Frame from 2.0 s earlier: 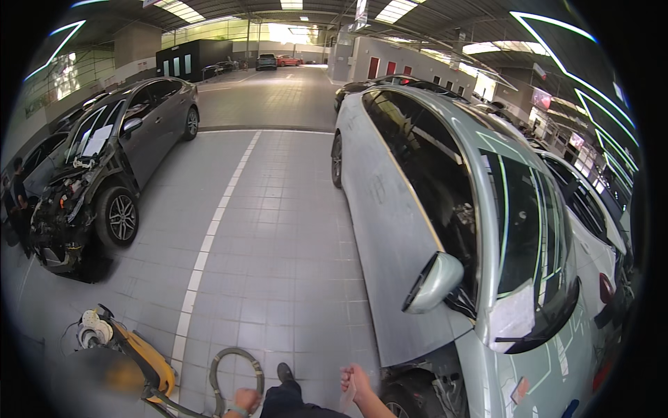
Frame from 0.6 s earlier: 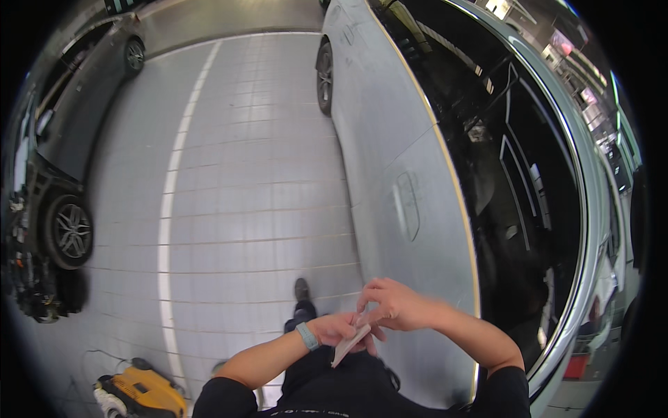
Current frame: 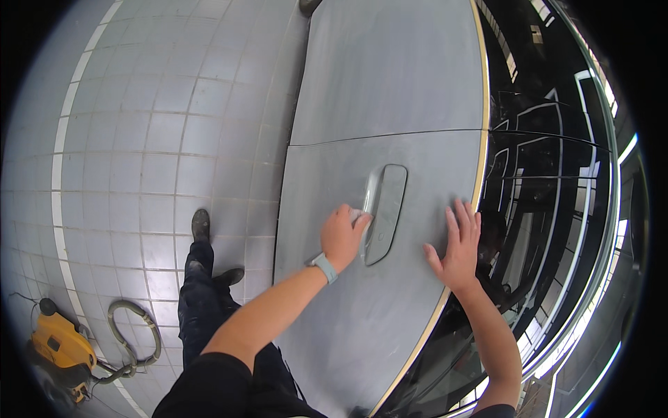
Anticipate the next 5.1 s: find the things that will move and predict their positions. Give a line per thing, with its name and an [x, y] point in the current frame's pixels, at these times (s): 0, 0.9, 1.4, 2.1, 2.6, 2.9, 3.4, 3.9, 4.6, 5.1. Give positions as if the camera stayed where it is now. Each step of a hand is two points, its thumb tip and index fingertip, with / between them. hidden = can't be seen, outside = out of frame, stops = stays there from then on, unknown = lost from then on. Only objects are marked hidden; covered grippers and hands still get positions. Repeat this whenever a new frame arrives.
small sanding sponge pad: [358, 217] [361, 217] [366, 210] [377, 176] [363, 238] [368, 235] [362, 240] [361, 252] [369, 223] [373, 220]
left hand: [365, 221]/[351, 221] [370, 212]/[355, 213] [373, 209]/[358, 211] [377, 193]/[360, 194] [372, 240]/[359, 242] [372, 242]/[360, 245] [360, 243]/[352, 238] [367, 243]/[358, 247] [369, 232]/[353, 234] [375, 222]/[363, 221]
right hand: [432, 247]/[449, 211] [432, 238]/[450, 204] [431, 240]/[449, 206] [435, 237]/[451, 205] [438, 231]/[452, 200] [438, 229]/[452, 199] [435, 230]/[447, 202] [431, 231]/[446, 201] [432, 230]/[445, 201] [435, 236]/[452, 207]

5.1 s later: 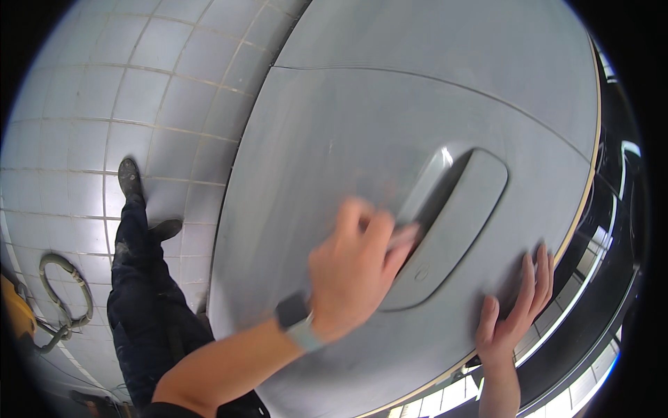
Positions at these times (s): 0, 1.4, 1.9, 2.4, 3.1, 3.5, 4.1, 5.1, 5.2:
small sanding sponge pad: [403, 236] [412, 256] [438, 184] [423, 187] [416, 186] [404, 218] [470, 178] [498, 167] [497, 165]
gray flush car door handle: [454, 230] [454, 230] [454, 230] [454, 230] [454, 230] [466, 227] [481, 247] [486, 241] [487, 240]
left hand: [402, 237]/[385, 232] [424, 254]/[400, 246] [437, 206]/[413, 193] [433, 190]/[409, 176] [422, 200]/[397, 188] [409, 221]/[394, 216] [463, 189]/[442, 196] [474, 180]/[469, 176] [481, 177]/[475, 173]
right hand: [492, 294]/[528, 255] [490, 324]/[530, 283] [481, 325]/[519, 285] [477, 326]/[516, 286] [462, 338]/[485, 303] [393, 282]/[419, 260] [424, 316]/[449, 293] [415, 325]/[453, 301] [414, 325]/[453, 300]

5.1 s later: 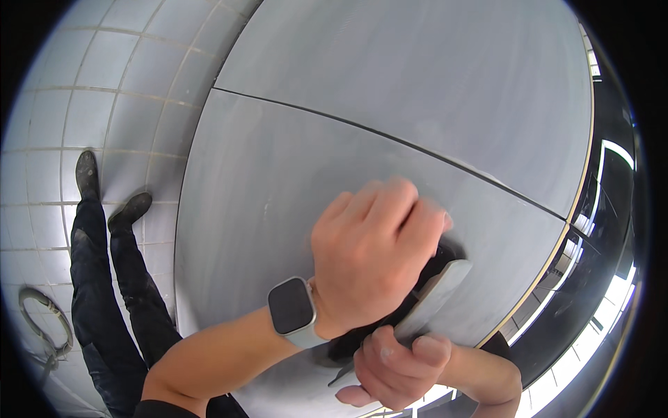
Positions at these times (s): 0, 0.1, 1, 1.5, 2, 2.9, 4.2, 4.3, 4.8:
small sanding sponge pad: [445, 223] [444, 221] hidden hidden hidden hidden [342, 219] [332, 209] [425, 227]
gray flush car door handle: [415, 319] [416, 319] [412, 323] [400, 315] [405, 311] [406, 306] [373, 298] [367, 297] [363, 299]
left hand: [414, 235]/[403, 240] [423, 232]/[412, 235] [361, 304]/[354, 304] [312, 339]/[309, 338] [321, 337]/[318, 337] [327, 300]/[319, 306] [341, 215]/[321, 203] [345, 192]/[331, 174] [402, 216]/[415, 209]
right hand: [339, 386]/[385, 357] [337, 387]/[385, 357] [341, 388]/[379, 356] [337, 384]/[376, 350] [332, 380]/[376, 349] [321, 379]/[367, 349] [303, 344]/[345, 343] [299, 342]/[342, 342] [308, 324]/[335, 332]

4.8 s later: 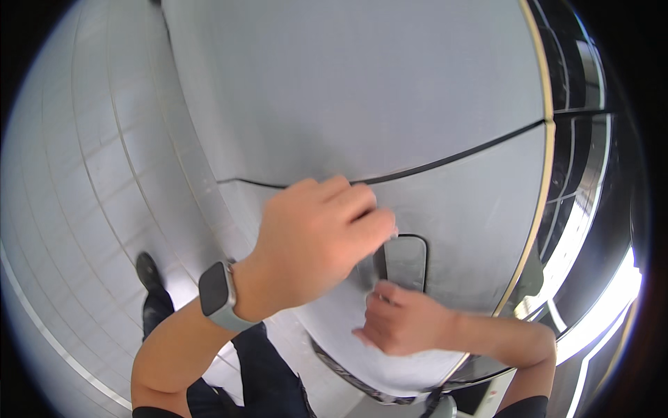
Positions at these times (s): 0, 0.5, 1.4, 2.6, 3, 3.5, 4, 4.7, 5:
small sanding sponge pad: [394, 230] [480, 225] [415, 332] [372, 304] [273, 337] outside outside outside outside
gray flush car door handle: [405, 284] [463, 274] [463, 274] [463, 274] [463, 274] [463, 274] hidden hidden hidden
left hand: [369, 232]/[370, 227] [477, 223]/[485, 227] [404, 322]/[394, 323] [389, 265]/[417, 247] [337, 249]/[385, 225] [283, 351]/[286, 328] [326, 399]/[323, 392] outside outside
right hand: [360, 330]/[386, 325] [380, 309]/[386, 322] [431, 338]/[432, 330] [378, 307]/[374, 305] [284, 338]/[269, 338] outside outside outside outside

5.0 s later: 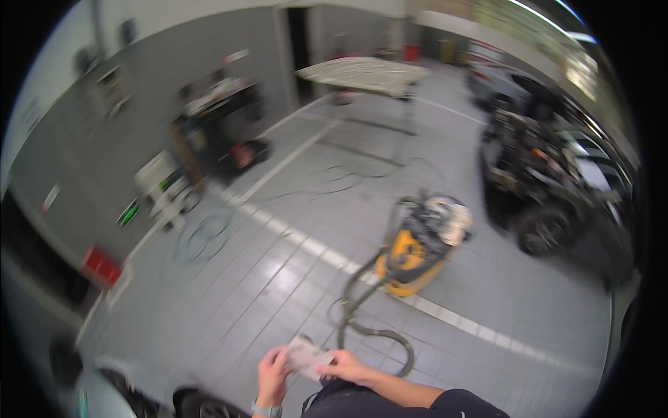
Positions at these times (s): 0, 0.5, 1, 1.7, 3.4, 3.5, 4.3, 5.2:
small sanding sponge pad: [307, 358] [170, 347] [190, 403] [183, 405] [172, 399] [171, 398] [142, 386] [143, 386]
left hand: [285, 353]/[289, 347] [164, 345]/[168, 341] [185, 406]/[187, 399] [181, 407]/[180, 402] [148, 386]/[149, 380] stops
right hand: [314, 369]/[317, 367] [188, 337]/[194, 336] [120, 353]/[122, 348] [116, 405]/[112, 402] [116, 408]/[113, 405] [116, 408]/[114, 405] [120, 415]/[116, 411] [120, 417]/[120, 417]

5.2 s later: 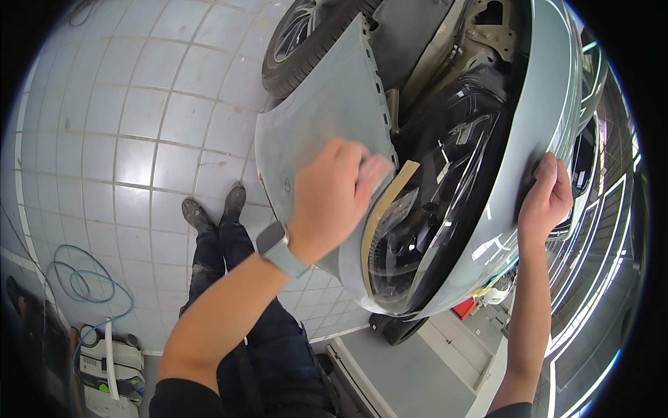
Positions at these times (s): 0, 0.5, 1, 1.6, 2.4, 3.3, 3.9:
small sanding sponge pad: [376, 167] [378, 193] [377, 197] [364, 225] [362, 278] hidden hidden
left hand: [375, 166]/[360, 161] [384, 186]/[371, 184] [377, 201]/[366, 200] [368, 217]/[358, 219] [364, 270]/[358, 275] [363, 284]/[359, 283] [362, 277]/[357, 277]
right hand: [549, 156]/[536, 165] [554, 159]/[541, 169] [561, 153]/[548, 165] [565, 133]/[553, 158] [568, 118]/[557, 137] [493, 255]/[493, 257] [496, 255]/[497, 255]

